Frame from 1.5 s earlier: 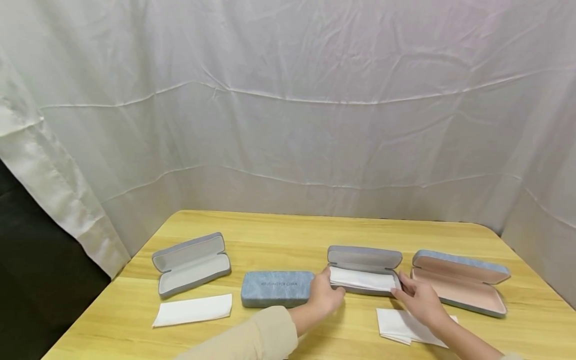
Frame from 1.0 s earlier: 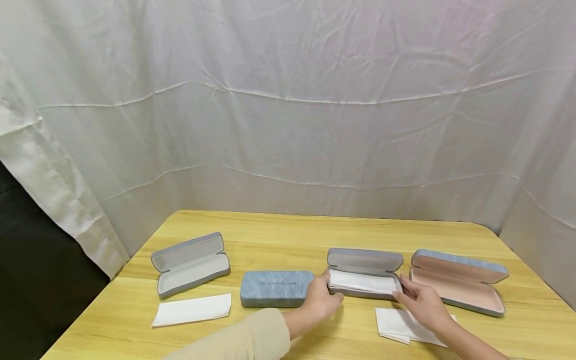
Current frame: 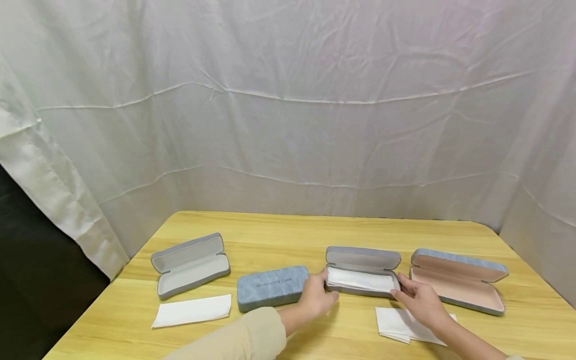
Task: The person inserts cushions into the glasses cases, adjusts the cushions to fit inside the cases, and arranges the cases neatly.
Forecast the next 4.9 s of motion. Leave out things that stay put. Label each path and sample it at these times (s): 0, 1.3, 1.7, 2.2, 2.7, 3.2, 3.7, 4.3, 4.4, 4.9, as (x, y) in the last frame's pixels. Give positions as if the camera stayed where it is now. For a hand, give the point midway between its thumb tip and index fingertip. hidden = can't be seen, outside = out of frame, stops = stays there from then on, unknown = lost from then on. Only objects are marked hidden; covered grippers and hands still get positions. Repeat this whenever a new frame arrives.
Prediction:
right hand: (396, 281) (403, 272) (399, 259) (394, 255) (387, 257) (382, 257) (380, 257) (380, 262) stops

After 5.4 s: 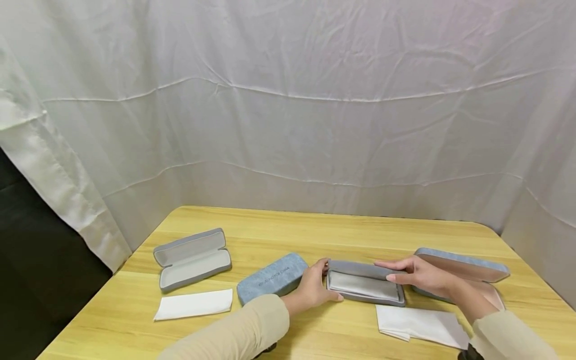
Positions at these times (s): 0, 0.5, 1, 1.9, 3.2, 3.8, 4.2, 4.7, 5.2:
gray glasses case with glasses logo: (365, 282) (365, 283) (365, 283) (364, 282) (362, 272) (362, 269) stops
left hand: (339, 277) (338, 276) (339, 277) (339, 277) (335, 268) (335, 263) (341, 263) (365, 286) (379, 310)
right hand: (382, 272) (383, 275) (383, 277) (379, 281) (377, 270) (377, 266) (390, 263) (407, 278) (419, 301)

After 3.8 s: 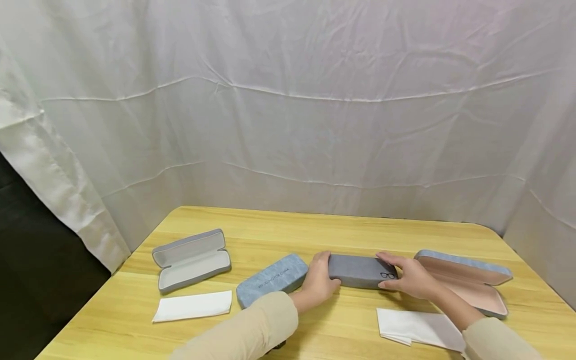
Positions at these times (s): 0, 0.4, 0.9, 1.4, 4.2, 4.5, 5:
folded white cloth cushion: (420, 329) (420, 329) (420, 329) (420, 329) (443, 295) (447, 289) (455, 287)
left hand: (336, 264) (342, 265) (366, 289) (380, 313) (404, 281) (410, 276) (422, 273)
right hand: (378, 268) (391, 265) (408, 281) (421, 304) (476, 300) (478, 295) (488, 293)

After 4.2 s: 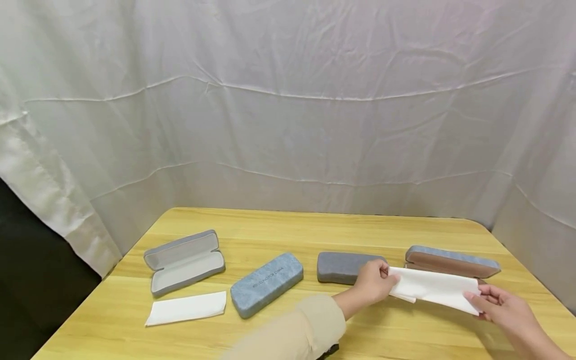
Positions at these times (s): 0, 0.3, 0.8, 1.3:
folded white cloth cushion: (434, 289) (438, 283) (446, 281) (449, 280)
left hand: (397, 277) (403, 271) (414, 269) (418, 271)
right hand: (466, 293) (468, 289) (478, 286) (481, 286)

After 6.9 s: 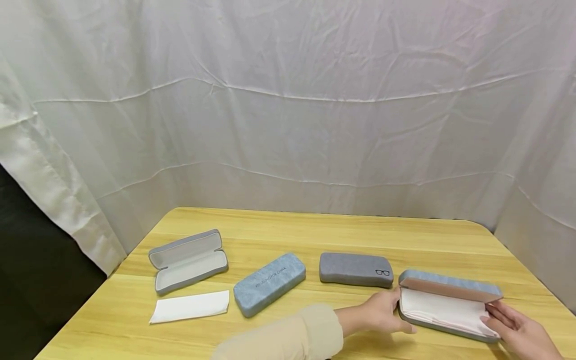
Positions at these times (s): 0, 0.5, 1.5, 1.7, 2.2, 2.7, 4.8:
blue glasses case with pink lining: (449, 305) (446, 307) (440, 311) (439, 311) (432, 307) (423, 307) (418, 307)
folded white cloth cushion: (446, 313) (443, 313) (436, 318) (436, 318) (429, 314) (420, 313) (416, 314)
left hand: (414, 306) (407, 307) (399, 313) (398, 313) (394, 309) (382, 308) (378, 307)

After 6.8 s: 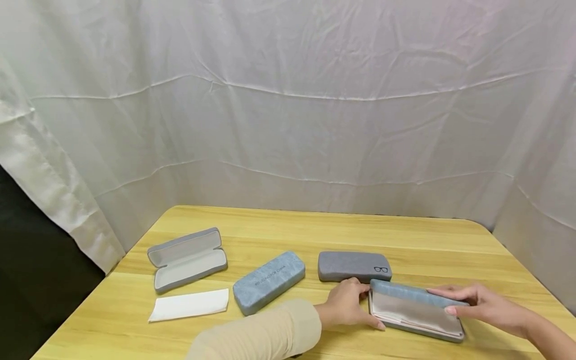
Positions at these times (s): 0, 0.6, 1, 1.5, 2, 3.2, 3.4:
left hand: (379, 305) (380, 305) (380, 305) (381, 306) (381, 306) (356, 308) (350, 316)
right hand: (439, 298) (440, 308) (439, 312) (436, 313) (434, 317) (407, 311) (395, 316)

